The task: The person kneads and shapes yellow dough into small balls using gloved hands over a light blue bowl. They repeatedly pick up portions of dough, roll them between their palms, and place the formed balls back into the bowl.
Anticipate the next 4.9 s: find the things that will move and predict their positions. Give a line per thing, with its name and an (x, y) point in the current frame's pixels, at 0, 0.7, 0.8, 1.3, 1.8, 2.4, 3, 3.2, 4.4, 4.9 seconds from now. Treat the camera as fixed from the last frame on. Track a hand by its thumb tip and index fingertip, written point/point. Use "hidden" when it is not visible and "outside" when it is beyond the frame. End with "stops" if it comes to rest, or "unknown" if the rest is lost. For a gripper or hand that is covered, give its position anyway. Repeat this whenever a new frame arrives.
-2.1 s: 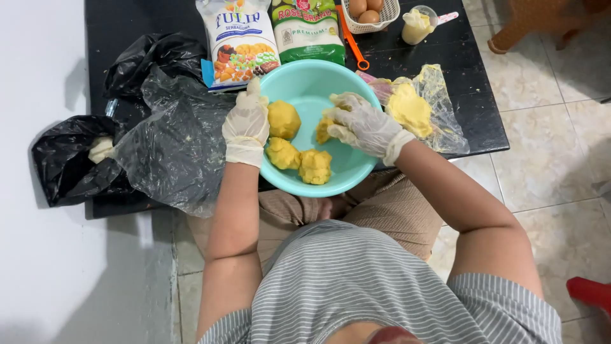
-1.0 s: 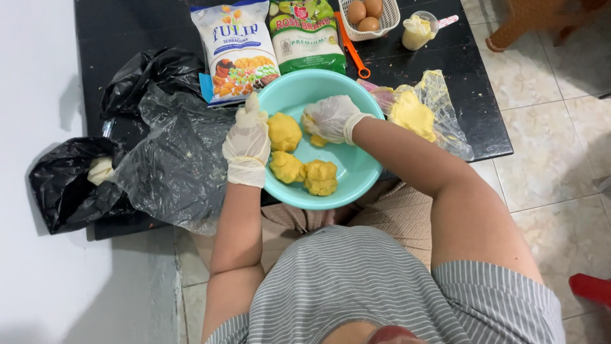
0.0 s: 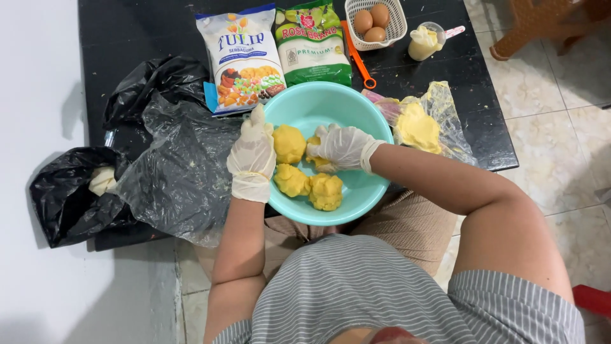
yellow dough lump: (322, 154) (342, 161) (349, 173) (350, 185) (350, 185) (350, 185) (346, 186) (347, 181) (345, 176) (334, 165)
right hand: (322, 173)/(310, 152) (326, 180)/(336, 164) (330, 169)/(338, 158) (310, 153)/(319, 153) (306, 155)/(307, 154) (307, 157)/(309, 154) (360, 190)/(339, 166) (344, 199)/(339, 161) (350, 193)/(341, 160) (330, 178)/(321, 158)

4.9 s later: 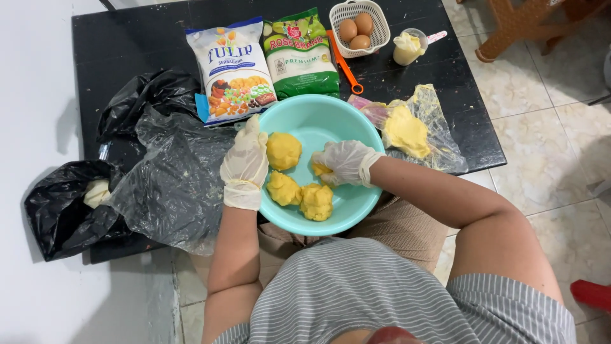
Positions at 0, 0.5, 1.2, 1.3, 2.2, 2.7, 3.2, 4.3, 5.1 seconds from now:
yellow dough lump: (326, 168) (317, 130) (314, 150) (312, 148) (333, 167) (334, 177) (324, 165) (321, 164) (322, 156)
right hand: (322, 181)/(313, 162) (318, 156)/(312, 121) (307, 171)/(310, 137) (306, 168)/(311, 140) (343, 197)/(340, 186) (325, 185)/(321, 173) (307, 161)/(323, 166) (322, 181)/(308, 161) (318, 170)/(337, 154)

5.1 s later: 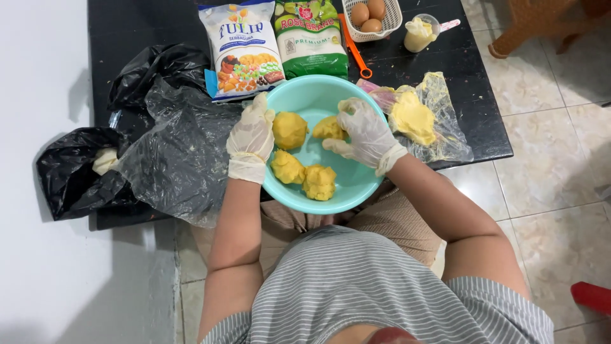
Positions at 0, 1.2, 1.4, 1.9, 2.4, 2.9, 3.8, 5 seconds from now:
yellow dough lump: (330, 129) (337, 152) (337, 152) (337, 152) (337, 150) (332, 142) (334, 144) (330, 133)
right hand: (326, 143)/(346, 128) (313, 130)/(311, 130) (308, 134)/(309, 132) (311, 133)/(311, 130) (356, 149)/(331, 127) (342, 159)/(317, 131) (332, 166)/(321, 137) (314, 137)/(332, 136)

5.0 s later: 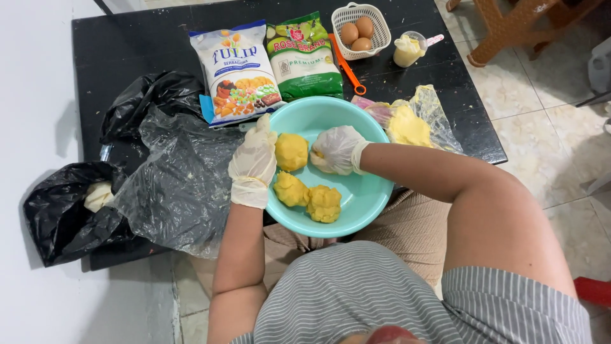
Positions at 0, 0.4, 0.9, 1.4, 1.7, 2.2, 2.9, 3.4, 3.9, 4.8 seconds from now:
yellow dough lump: (326, 156) (320, 147) (332, 164) (316, 165) (316, 158) (316, 149) (337, 171) stops
left hand: (273, 139)/(263, 115) (267, 138)/(255, 121) (261, 139)/(251, 121) (265, 142)/(252, 118) (265, 142)/(253, 120) (260, 140)/(249, 122) stops
right hand: (310, 160)/(328, 158) (303, 144)/(319, 141) (347, 187)/(340, 167) (307, 174)/(310, 163) (298, 161)/(314, 158) (311, 157)/(314, 141) (303, 154)/(300, 137) (301, 145)/(300, 136) (289, 148)/(278, 147) (307, 136)/(299, 130)

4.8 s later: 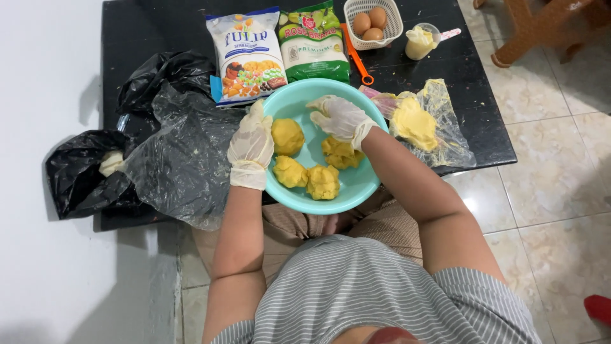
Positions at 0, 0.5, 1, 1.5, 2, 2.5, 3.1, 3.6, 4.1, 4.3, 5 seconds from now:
yellow dough lump: (342, 151) (347, 161) (338, 132) (334, 134) (326, 121) (330, 134) (338, 132) (332, 131) (336, 131) (338, 133) (317, 118)
right hand: (313, 117)/(307, 111) (347, 176)/(340, 152) (337, 163)/(322, 140) (322, 137)/(330, 134) (312, 116)/(321, 117) (327, 149)/(341, 129) (327, 148)/(329, 126) (311, 117)/(322, 121) (337, 155)/(349, 146) (338, 164)/(321, 119) (302, 121)/(312, 121)

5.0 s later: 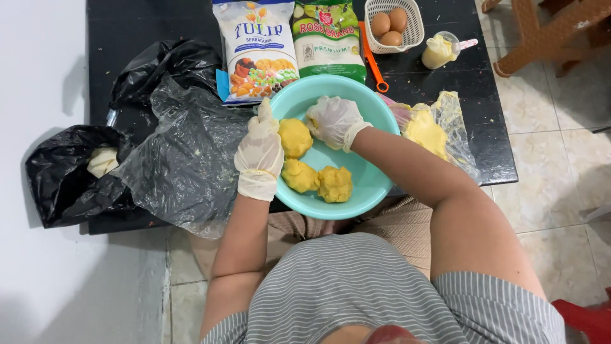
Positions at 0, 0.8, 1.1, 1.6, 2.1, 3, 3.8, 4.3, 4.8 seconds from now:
yellow dough lump: (325, 124) (355, 170) (347, 171) (333, 140) (332, 151) (330, 147) (355, 172) (352, 178) (349, 168)
left hand: (274, 125)/(263, 101) (272, 126)/(262, 102) (276, 128)/(266, 102) (271, 133)/(264, 105) (278, 130)/(272, 106) (282, 134)/(276, 103) (279, 137)/(274, 112) (279, 134)/(274, 109) (287, 133)/(281, 104)
right hand: (308, 126)/(318, 125) (355, 194)/(344, 151) (351, 186)/(326, 165) (317, 141)/(324, 132) (323, 165)/(325, 149) (320, 161)/(319, 140) (352, 191)/(350, 162) (344, 201)/(340, 157) (349, 185)/(344, 160)

